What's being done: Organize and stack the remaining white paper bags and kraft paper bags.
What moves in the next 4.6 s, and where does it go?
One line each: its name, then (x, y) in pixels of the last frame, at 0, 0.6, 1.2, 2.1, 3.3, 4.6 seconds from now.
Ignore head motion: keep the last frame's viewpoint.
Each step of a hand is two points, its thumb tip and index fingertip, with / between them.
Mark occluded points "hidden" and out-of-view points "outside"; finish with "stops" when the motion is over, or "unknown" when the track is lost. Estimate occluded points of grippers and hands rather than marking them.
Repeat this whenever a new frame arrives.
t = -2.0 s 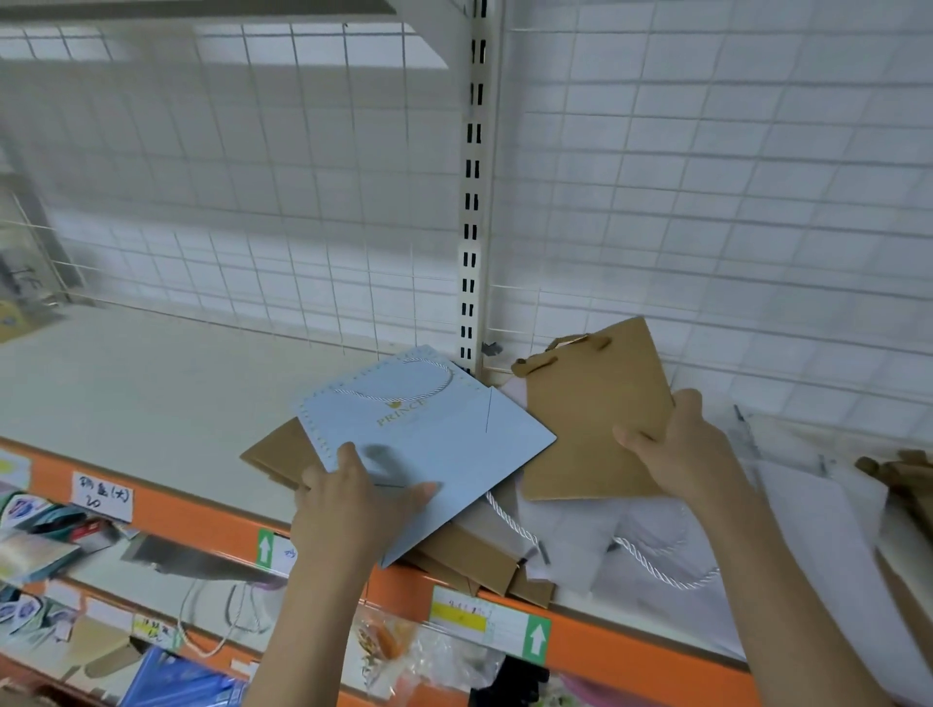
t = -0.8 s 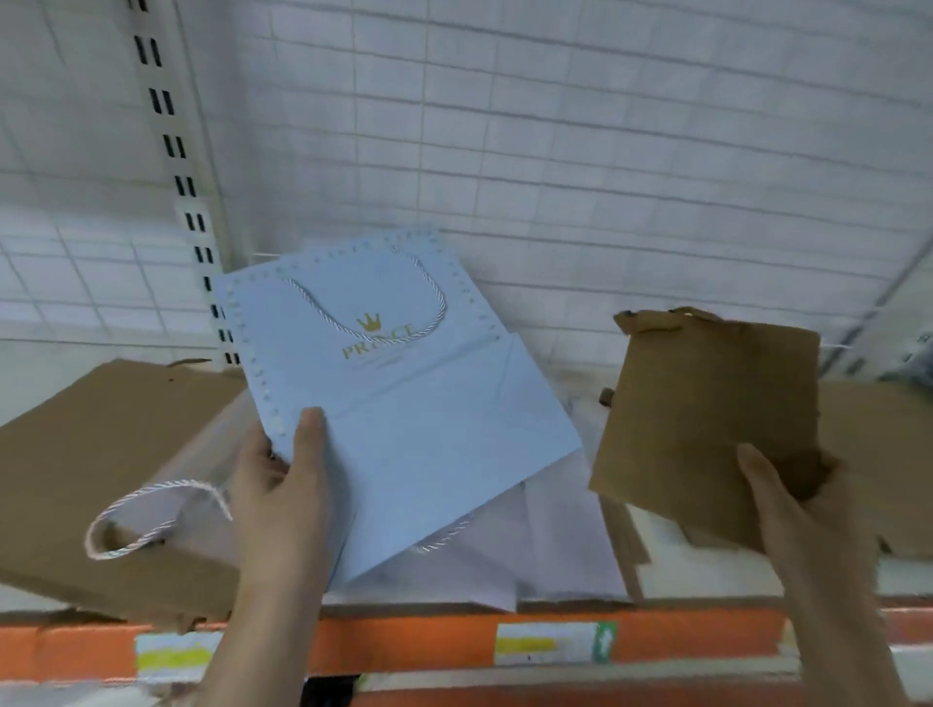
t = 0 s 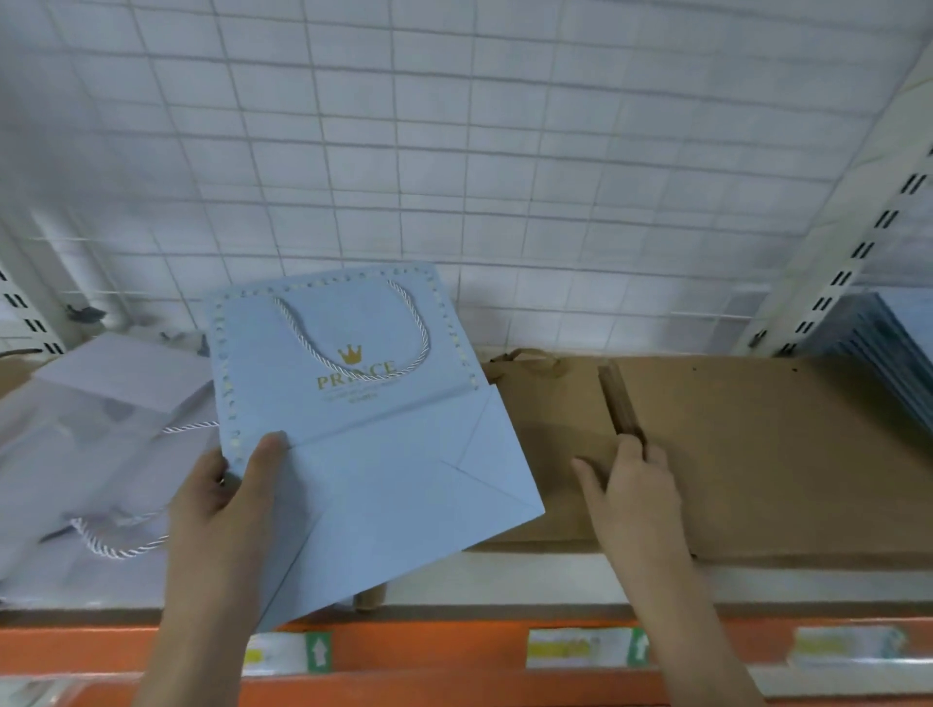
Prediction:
light blue Prince gift bag: (364, 430) (582, 410) outside outside hidden hidden
frosted white rope-handled bag: (88, 430) (88, 430) (88, 430) (88, 430) (88, 430) (161, 441)
frosted white rope-handled bag: hidden hidden hidden hidden (264, 592) (67, 483)
left hand: (277, 432)/(283, 456) (501, 395)/(499, 395) (878, 436)/(878, 439) outside (436, 631)/(433, 623) outside
right hand: (580, 454)/(617, 442) (781, 428)/(781, 412) outside outside (636, 542)/(625, 520) (249, 389)/(289, 391)

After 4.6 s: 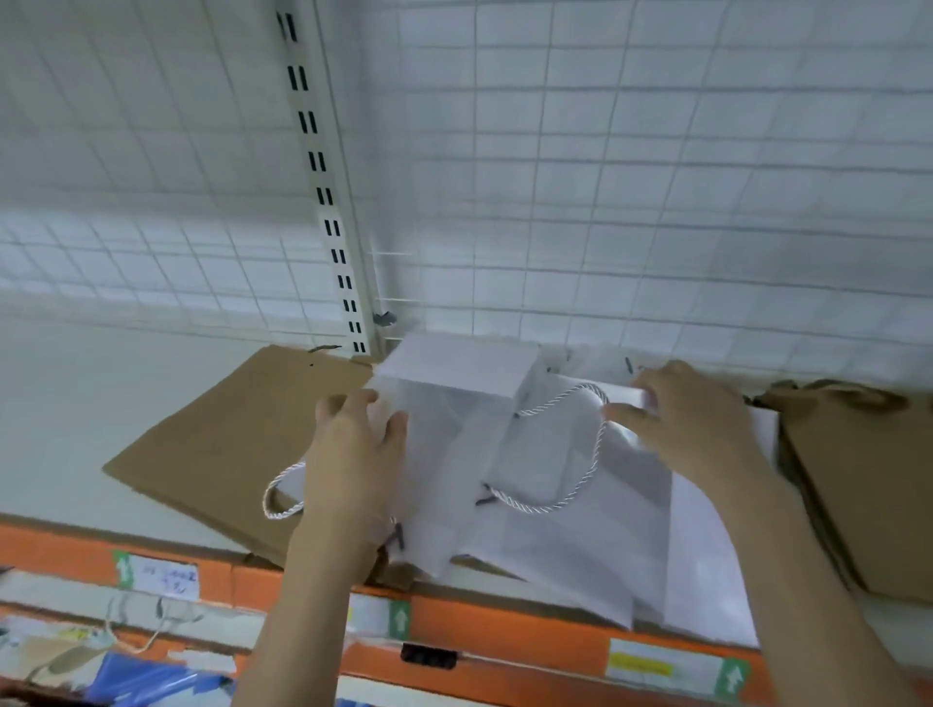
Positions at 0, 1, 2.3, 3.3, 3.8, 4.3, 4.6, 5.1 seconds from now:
frosted white rope-handled bag: (445, 437) (612, 427) outside outside outside outside outside outside
frosted white rope-handled bag: (583, 488) (743, 364) outside outside outside outside outside outside
left hand: (394, 406)/(371, 386) (455, 244)/(508, 309) outside outside outside outside outside outside
right hand: (599, 403)/(636, 408) (811, 337)/(850, 392) outside outside outside outside outside outside

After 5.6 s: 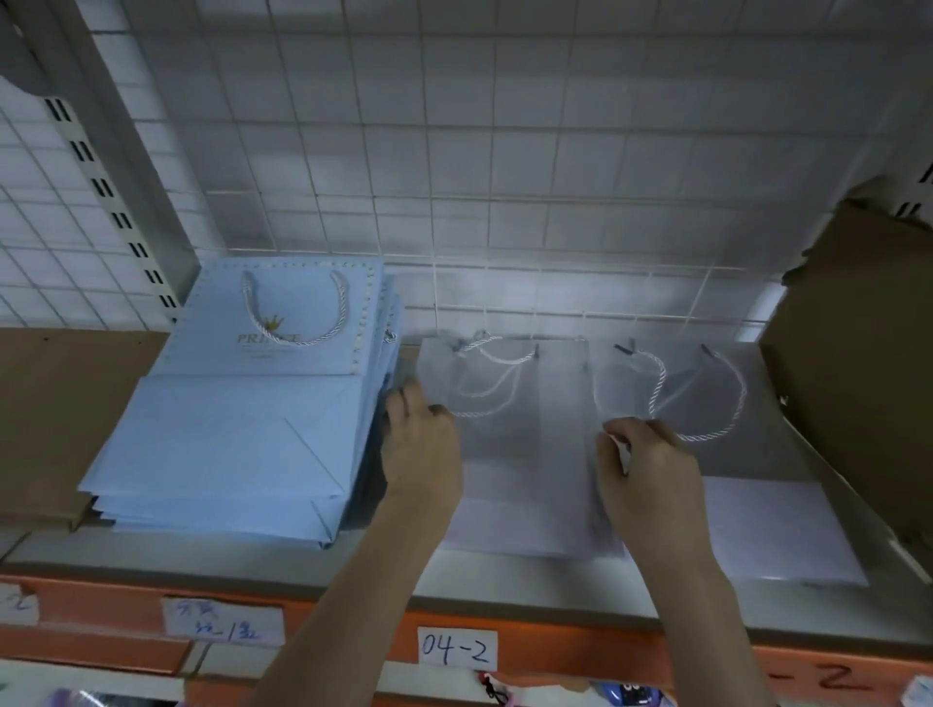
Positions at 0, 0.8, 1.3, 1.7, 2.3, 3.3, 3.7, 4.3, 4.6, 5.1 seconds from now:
left hand: (433, 435)/(431, 411) outside outside outside outside outside outside outside outside outside
right hand: (608, 441)/(604, 434) outside outside outside outside outside outside outside outside (106, 459)/(112, 439)

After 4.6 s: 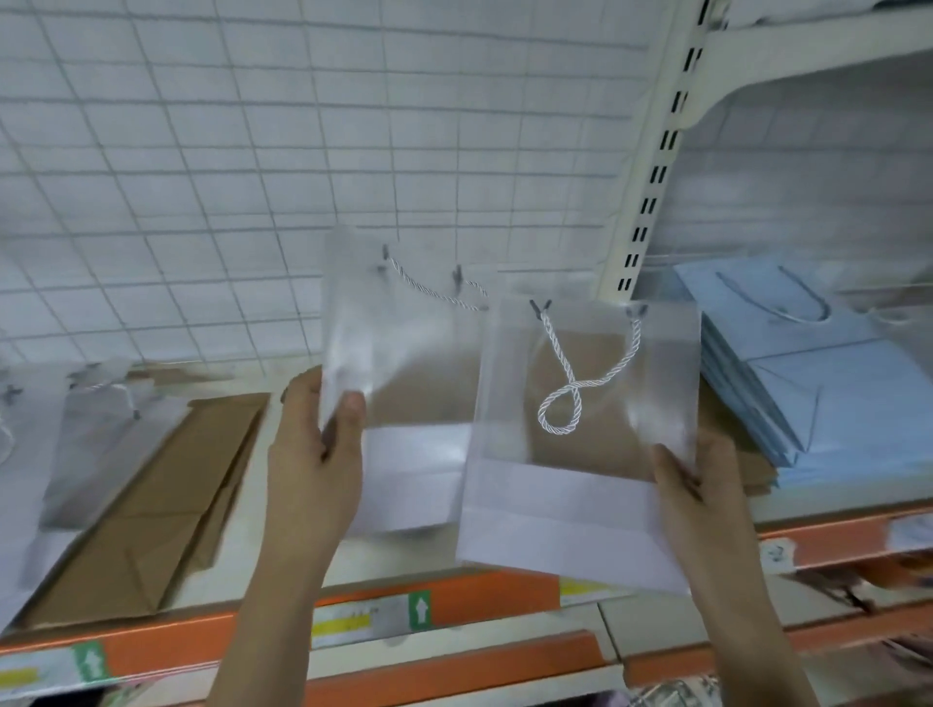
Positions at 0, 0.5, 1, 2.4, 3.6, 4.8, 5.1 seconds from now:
frosted white rope-handled bag: (583, 437) (840, 409) (917, 408) outside hidden hidden hidden
frosted white rope-handled bag: (405, 386) (697, 381) (807, 367) (925, 378) outside stops
frosted white rope-handled bag: (22, 466) (22, 466) (22, 466) (22, 466) (22, 466) (22, 466) outside
left hand: (353, 389)/(350, 368) (646, 383)/(662, 358) (764, 369)/(758, 350) (896, 374)/(865, 364) (767, 493)/(720, 499) outside outside
right hand: (659, 443)/(668, 435) (916, 405)/(929, 387) outside outside (871, 414)/(847, 400) (118, 476)/(126, 473) (103, 473)/(113, 470)

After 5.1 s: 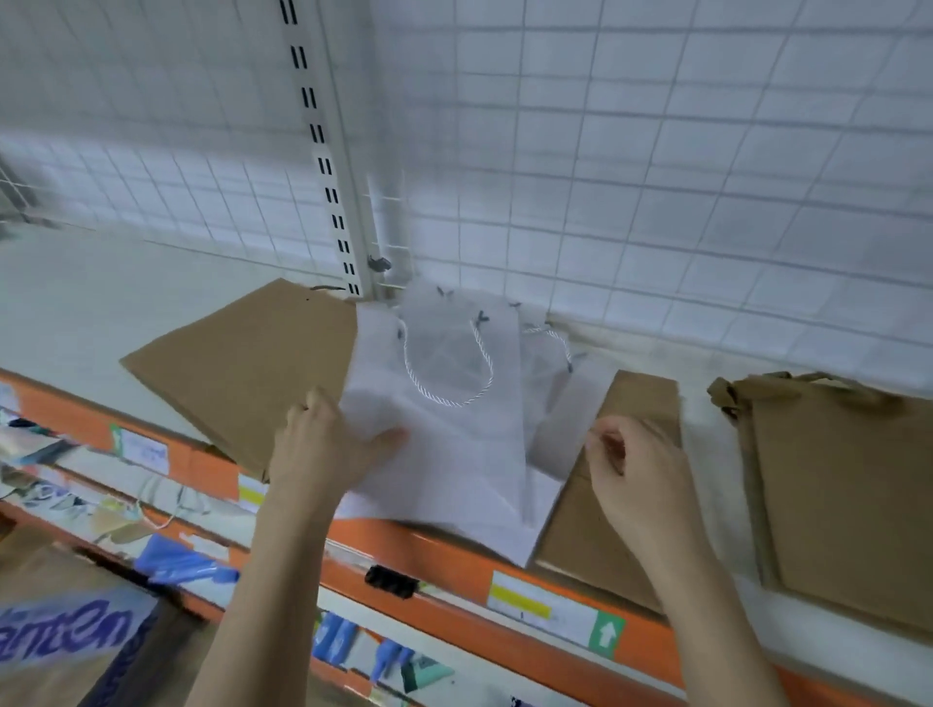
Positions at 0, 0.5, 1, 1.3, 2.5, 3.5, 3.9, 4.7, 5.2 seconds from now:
frosted white rope-handled bag: (434, 413) (385, 382) (427, 390) (578, 409) outside outside hidden hidden outside
frosted white rope-handled bag: (561, 430) (514, 435) (562, 436) (791, 481) outside hidden hidden outside hidden
left hand: (403, 430)/(326, 410) (334, 366)/(299, 372) (365, 361)/(365, 355) (503, 370)/(501, 362) outside outside unknown
right hand: (596, 433)/(590, 430) (544, 447)/(563, 485) (568, 450)/(617, 440) (838, 513)/(890, 477) outside unknown

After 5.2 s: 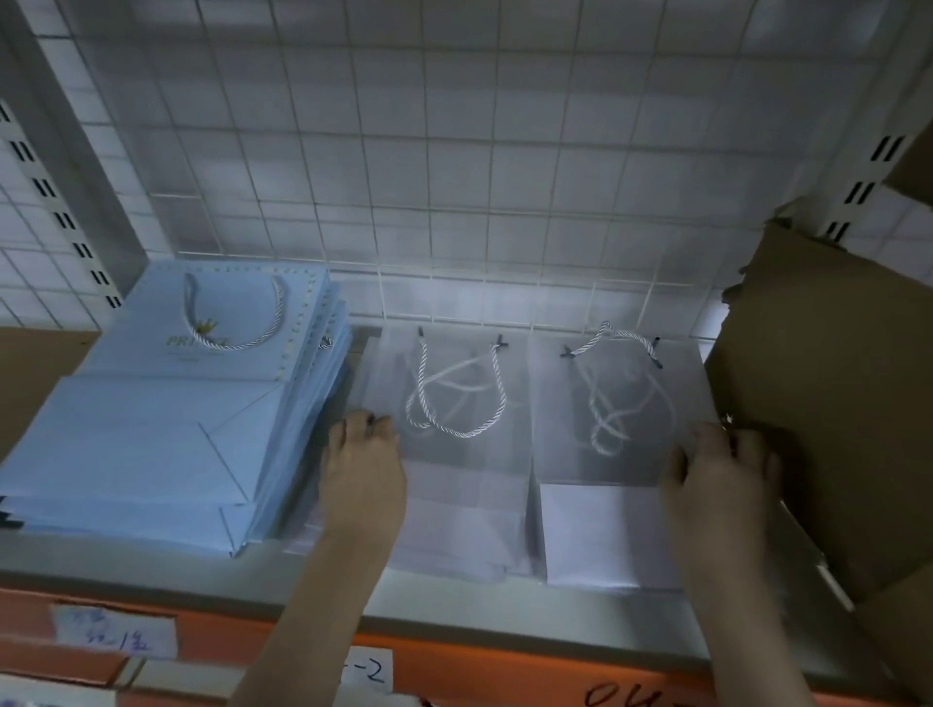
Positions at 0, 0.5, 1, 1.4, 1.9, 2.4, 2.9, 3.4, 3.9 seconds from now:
frosted white rope-handled bag: (445, 449) (390, 445) hidden hidden hidden hidden hidden hidden hidden
frosted white rope-handled bag: (620, 455) (525, 465) hidden hidden hidden hidden hidden hidden hidden
left hand: (384, 464)/(386, 456) (124, 431)/(143, 431) outside outside outside outside outside outside outside
right hand: (692, 454)/(699, 448) (345, 433)/(352, 415) outside outside outside outside outside outside outside

